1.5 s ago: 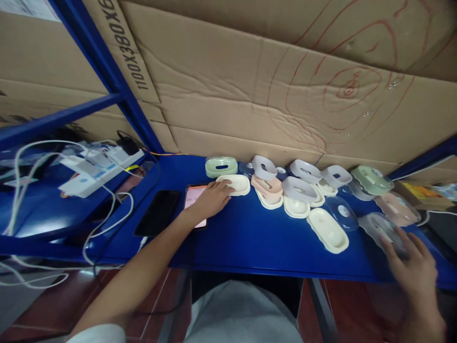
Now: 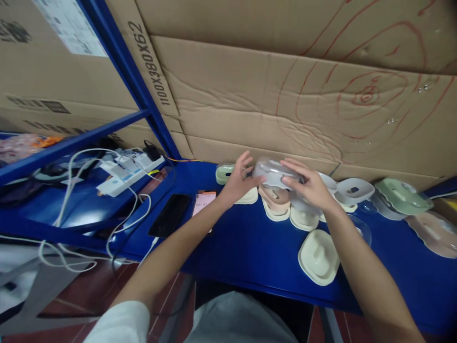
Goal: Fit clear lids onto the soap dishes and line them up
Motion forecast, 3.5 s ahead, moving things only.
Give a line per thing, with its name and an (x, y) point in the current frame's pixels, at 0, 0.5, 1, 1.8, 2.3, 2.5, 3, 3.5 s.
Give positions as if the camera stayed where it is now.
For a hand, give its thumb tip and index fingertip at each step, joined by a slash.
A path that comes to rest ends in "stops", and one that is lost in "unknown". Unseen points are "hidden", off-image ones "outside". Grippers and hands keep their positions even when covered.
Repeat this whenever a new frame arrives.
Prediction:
gray slotted soap tray: (275, 176) (270, 183) (267, 179) (280, 174) (286, 175) (286, 175) hidden hidden
clear plastic lid: (276, 171) (296, 173) hidden hidden hidden hidden hidden hidden
cream soap dish base: hidden hidden (259, 191) (249, 166) (250, 168) (249, 167) hidden hidden
green slotted soap tray: (403, 196) (403, 196) (403, 196) (403, 196) (396, 193) (402, 183) (264, 176) (256, 173)
clear plastic lid: (404, 193) (404, 193) (404, 193) (404, 193) (398, 189) (403, 180) (267, 171) (292, 170)
left hand: (265, 178)/(252, 152) (265, 193)/(261, 177) (263, 192)/(258, 173) (244, 177)/(242, 172) (245, 180)/(245, 172) (246, 178)/(246, 170) (262, 190)/(249, 159) (259, 185)/(243, 160)
right hand: (283, 179)/(280, 162) (292, 173)/(292, 165) (270, 191)/(264, 185) (282, 175)/(281, 169) (384, 182)/(412, 178) (387, 182)/(406, 176) (268, 188)/(266, 163) (288, 171)/(293, 154)

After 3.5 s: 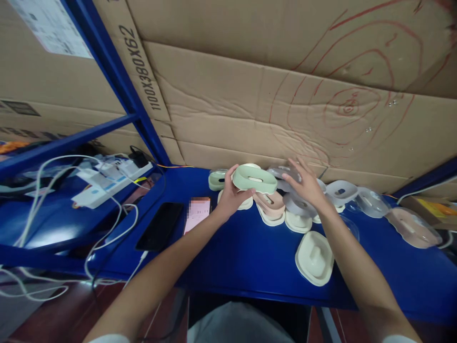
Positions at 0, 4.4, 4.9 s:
green slotted soap tray: (254, 179) (293, 171) (293, 171)
left hand: (256, 190)/(239, 166) (244, 189)/(246, 185) (244, 189)/(246, 185)

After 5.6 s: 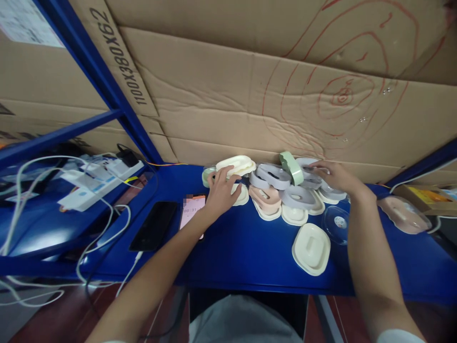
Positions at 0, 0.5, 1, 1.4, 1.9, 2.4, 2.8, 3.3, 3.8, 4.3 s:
pink slotted soap tray: (404, 214) (352, 208) (299, 202) (257, 197) (253, 189) (245, 169) (260, 146) (262, 152) (254, 161) (256, 164)
clear plastic lid: (406, 212) (353, 194) (305, 178) (269, 166) (267, 167) (272, 169) stops
cream soap dish base: hidden hidden hidden hidden hidden (246, 185) (193, 157) (212, 155) (232, 167) (231, 167)
left hand: (239, 185)/(241, 180) (238, 183)/(240, 178) (261, 209)/(256, 172) (262, 195)/(253, 177) (257, 190)/(246, 174) (247, 183)/(233, 155) (185, 148)/(181, 154) (199, 149)/(201, 156) (221, 159)/(221, 162) (226, 166)/(223, 161)

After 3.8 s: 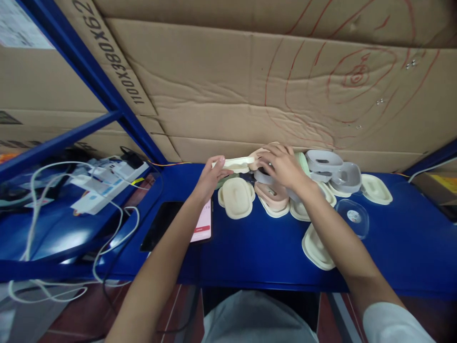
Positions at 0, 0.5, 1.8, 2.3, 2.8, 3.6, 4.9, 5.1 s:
cream soap dish base: (317, 249) (317, 249) (317, 249) (317, 249) (317, 249) (268, 257) (264, 271) (264, 272)
cream soap dish base: (237, 198) (237, 198) (310, 154) (304, 165) stops
cream soap dish base: (236, 163) (236, 164) (236, 162) (230, 171) (230, 169) (226, 176) stops
pink slotted soap tray: (272, 195) (272, 195) (272, 195) (272, 195) (272, 195) (272, 195) (260, 251) (261, 252)
left hand: (223, 156)/(224, 159) (230, 163)/(226, 158) (220, 163)/(220, 160) (243, 183)/(246, 175) (248, 187)/(239, 197) (260, 277)/(270, 273) (257, 273)/(258, 251) (259, 275)/(262, 256)
right hand: (263, 162)/(257, 157) (252, 172)/(246, 161) (314, 148)/(309, 141) (311, 148)/(304, 143) unknown

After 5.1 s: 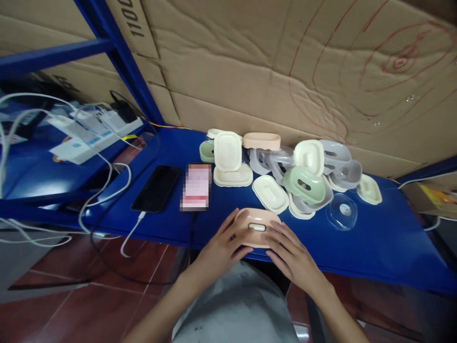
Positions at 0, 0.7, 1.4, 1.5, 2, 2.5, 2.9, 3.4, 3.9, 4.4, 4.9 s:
clear plastic lid: (342, 212) (325, 226) (308, 241) (305, 244) (262, 240) (279, 244) (365, 244) (382, 229) stops
gray slotted soap tray: (280, 166) (280, 166) (280, 166) (280, 166) (280, 166) (280, 166) (280, 166) (280, 166) (276, 207) (259, 223) (258, 223)
green slotted soap tray: (304, 185) (319, 183) (321, 191) stops
pink slotted soap tray: (257, 227) (262, 233) (264, 236) (264, 237) (261, 241) (277, 244) (363, 245) (380, 231) stops
cream soap dish base: (271, 193) (271, 193) (271, 193) (271, 193) (271, 193) (271, 193) (271, 193) (254, 216) (259, 226) (260, 239) (260, 239)
left hand: (250, 247)/(256, 231) (247, 251)/(254, 232) (248, 253)/(255, 229) (249, 254)/(253, 221) (250, 257)/(252, 220) (251, 255)/(258, 227) (256, 228)/(270, 213) (251, 236)/(262, 226) (245, 238)/(250, 233) (246, 238)/(256, 229) (248, 240)/(257, 231)
right hand: (271, 254)/(260, 239) (325, 201)/(332, 189) unknown

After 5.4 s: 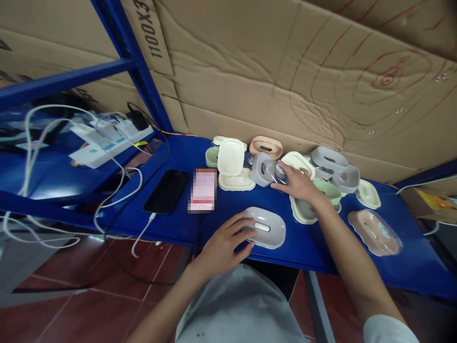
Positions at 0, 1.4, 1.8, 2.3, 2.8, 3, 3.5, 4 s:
cream soap dish base: (237, 181) (237, 181) (241, 192) (253, 214) (262, 223) (262, 223) (264, 226) (265, 227)
gray slotted soap tray: (263, 228) (286, 243) (310, 248) (360, 253) (372, 245) stops
green slotted soap tray: (328, 192) (328, 192) (328, 192) (328, 192) (328, 192) (328, 192) (328, 192) (299, 206)
clear plastic lid: (277, 172) (289, 240) (314, 245) (363, 250) (372, 240) stops
left hand: (251, 242)/(258, 236) (256, 230)/(256, 204) (250, 214)/(251, 200) (248, 233)/(263, 226) (252, 237)/(260, 230) (252, 240)/(259, 234) (253, 242)/(262, 229) (252, 240)/(259, 217)
right hand: (272, 184)/(279, 161) (288, 256)/(290, 234) (309, 262)/(314, 241) (351, 261)/(369, 245) (318, 226)/(318, 213) (306, 227)/(305, 212) (335, 205)/(331, 188) (305, 225)/(301, 217)

